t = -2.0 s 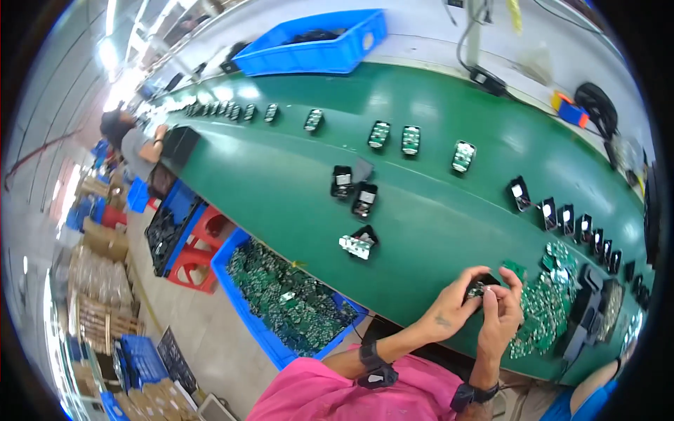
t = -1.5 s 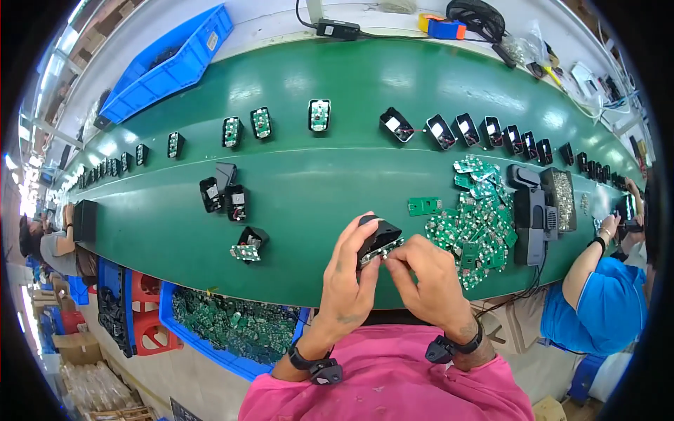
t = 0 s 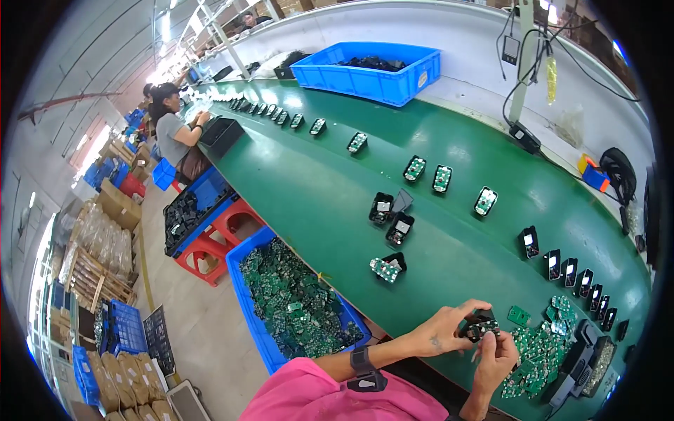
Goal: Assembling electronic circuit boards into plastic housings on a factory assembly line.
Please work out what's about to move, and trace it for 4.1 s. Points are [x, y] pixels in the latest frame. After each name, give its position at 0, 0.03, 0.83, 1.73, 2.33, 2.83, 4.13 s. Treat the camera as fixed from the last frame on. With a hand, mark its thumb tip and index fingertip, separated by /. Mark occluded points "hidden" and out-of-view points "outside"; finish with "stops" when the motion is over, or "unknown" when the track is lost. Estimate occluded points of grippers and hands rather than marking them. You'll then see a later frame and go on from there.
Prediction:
black plastic housing: [479, 323] [480, 325] [486, 319] [481, 332] [478, 323] [484, 307] [497, 213]
green circuit board: [481, 329] [481, 330] [481, 335] [475, 340] [478, 323] [484, 307] [497, 212]
black plastic housing: [530, 242] [530, 242] [530, 242] [530, 242] [530, 242] [530, 242] [509, 341]
green circuit board: [518, 316] [518, 316] [518, 316] [518, 316] [518, 316] [518, 316] [522, 329]
left hand: [469, 343]/[488, 303] [468, 344]/[487, 303] [468, 330]/[484, 296] [459, 336]/[483, 313] [471, 319]/[477, 305] [481, 296]/[488, 285] [497, 338]/[498, 335]
right hand: [492, 333]/[488, 340] [493, 333]/[487, 342] [484, 337]/[482, 347] [477, 341]/[473, 349] [480, 326]/[487, 318] [484, 310]/[495, 290] [533, 341]/[531, 329]

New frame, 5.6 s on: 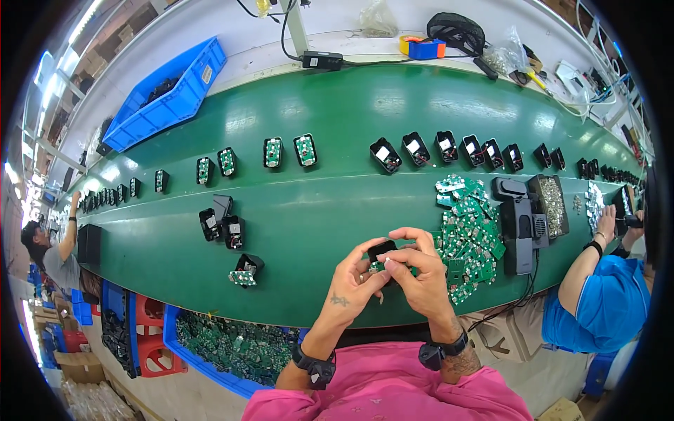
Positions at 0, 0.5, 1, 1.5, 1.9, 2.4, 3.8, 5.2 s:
black plastic housing: [382, 254] [369, 248] [370, 255] [370, 250] [390, 258] [389, 255] [339, 232] [339, 247]
green circuit board: [383, 265] [376, 260] [374, 266] [377, 261] [384, 275] [397, 270] [340, 239] [340, 258]
left hand: [390, 272]/[382, 240] [371, 270]/[360, 232] [367, 275]/[373, 240] [363, 269]/[349, 230] [370, 279]/[365, 238] [360, 265]/[356, 237] [355, 250]/[349, 225] [349, 265]/[351, 233]
right hand: [388, 267]/[383, 257] [388, 272]/[392, 270] [383, 274]/[389, 275] [377, 259]/[383, 258] [370, 280]/[372, 272] [374, 266]/[379, 276] [374, 253]/[377, 240] [365, 260]/[377, 274]

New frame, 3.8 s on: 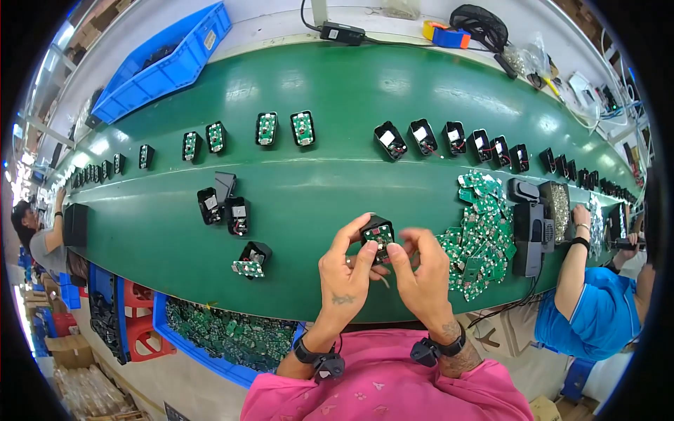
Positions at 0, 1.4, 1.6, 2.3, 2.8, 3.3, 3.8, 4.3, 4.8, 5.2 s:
black plastic housing: [377, 235] [377, 251] [380, 255] [379, 255] [376, 238] [340, 130] stops
green circuit board: [377, 242] [378, 265] [380, 265] [379, 258] [376, 241] [342, 129] stops
black plastic housing: [390, 140] [390, 140] [390, 140] [390, 140] [390, 140] [390, 140] [378, 159] [398, 230] [409, 240] [409, 245]
green circuit board: hidden hidden hidden hidden hidden hidden [449, 245] [438, 241] [410, 246] [397, 257]
left hand: [373, 245]/[367, 216] [363, 260]/[368, 225] [367, 263]/[373, 227] [372, 247]/[375, 230] [365, 229]/[368, 209] [329, 114]/[309, 97] [384, 174]/[371, 146] [398, 244]/[409, 230] [410, 257]/[408, 214] [410, 260]/[402, 222]
right hand: [394, 249]/[396, 235] [384, 256]/[393, 270] [383, 255]/[396, 272] [385, 251]/[383, 222] [380, 232]/[376, 205] [477, 240]/[482, 226] [444, 252]/[455, 238] [453, 236]/[449, 230] [419, 248]/[420, 248] [407, 257]/[404, 248]

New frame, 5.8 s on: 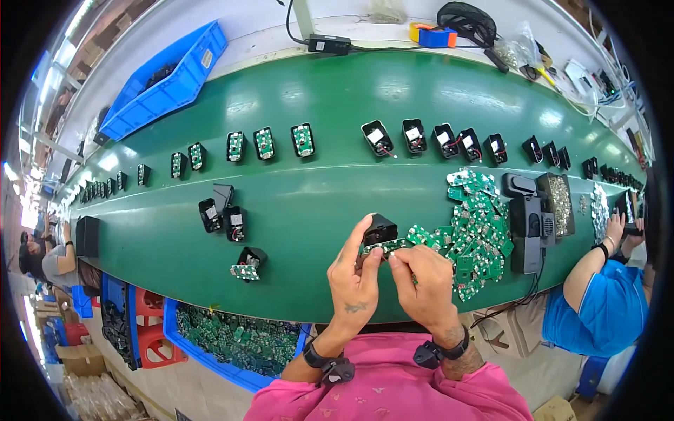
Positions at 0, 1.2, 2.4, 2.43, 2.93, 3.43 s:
black plastic housing: [379, 232] [380, 250] [384, 249] [384, 249] [385, 248] [320, 134]
green circuit board: [385, 247] [378, 256] [384, 246] [384, 247] [385, 246] [320, 132]
left hand: [378, 249]/[367, 217] [384, 270]/[379, 223] [373, 254]/[373, 224] [375, 251]/[375, 224] [373, 242]/[370, 222] [317, 126]/[310, 113]
right hand: [395, 262]/[397, 260] [396, 248]/[400, 250] [389, 246]/[400, 256] [391, 246]/[403, 257] [385, 242]/[380, 216] [426, 246]/[431, 226]

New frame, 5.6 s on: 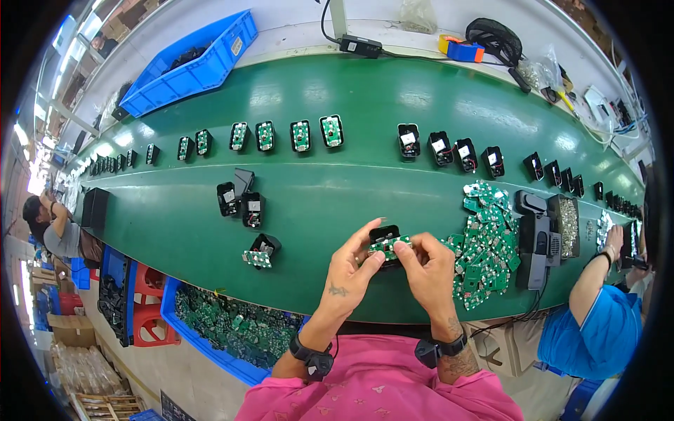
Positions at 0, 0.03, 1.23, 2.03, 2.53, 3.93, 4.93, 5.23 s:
black plastic housing: [385, 241] [385, 242] [389, 245] [393, 236] [392, 238] [391, 248] [350, 129] [350, 129]
green circuit board: [389, 248] [389, 249] [392, 257] [408, 232] [407, 235] [390, 246] [349, 128] [349, 128]
black plastic housing: [409, 140] [409, 140] [409, 140] [409, 140] [409, 140] [409, 140] [409, 140] [395, 161]
left hand: [388, 259]/[376, 218] [386, 258]/[376, 219] [380, 262]/[385, 225] [390, 245]/[389, 208] [391, 257]/[401, 219] [383, 247]/[384, 227] [389, 165]/[385, 119] [401, 174]/[396, 147]
right hand: [399, 246]/[406, 255] [400, 245]/[406, 252] [399, 270]/[404, 269] [416, 238]/[420, 240] [414, 241]/[415, 253] [396, 249]/[394, 223] [443, 261]/[449, 243] [455, 244]/[459, 244]

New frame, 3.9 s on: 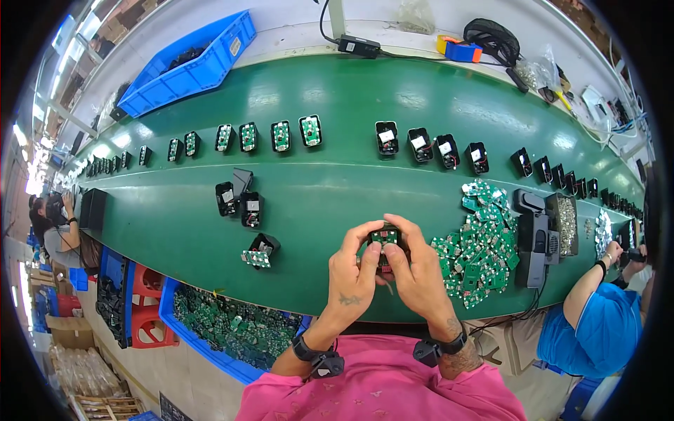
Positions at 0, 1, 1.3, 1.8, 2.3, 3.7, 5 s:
black plastic housing: [385, 246] [343, 127] stops
green circuit board: [384, 244] [343, 126] stops
black plastic housing: [386, 138] [386, 138] [388, 158] [388, 241] [384, 241] [396, 245] [403, 237]
green circuit board: hidden hidden [453, 248] [404, 270] [395, 263] [395, 256] [408, 241]
left hand: [377, 245]/[378, 225] [383, 163]/[379, 117] [395, 172]/[389, 145] [380, 253]/[395, 245] [387, 268]/[396, 256] [394, 257]/[385, 230] [405, 252]/[402, 211]
right hand: [390, 247]/[387, 220] [439, 259]/[444, 240] [450, 241]/[455, 241] [414, 265]/[409, 258] [404, 264]/[409, 255] [410, 263]/[415, 259] [423, 232]/[426, 243]

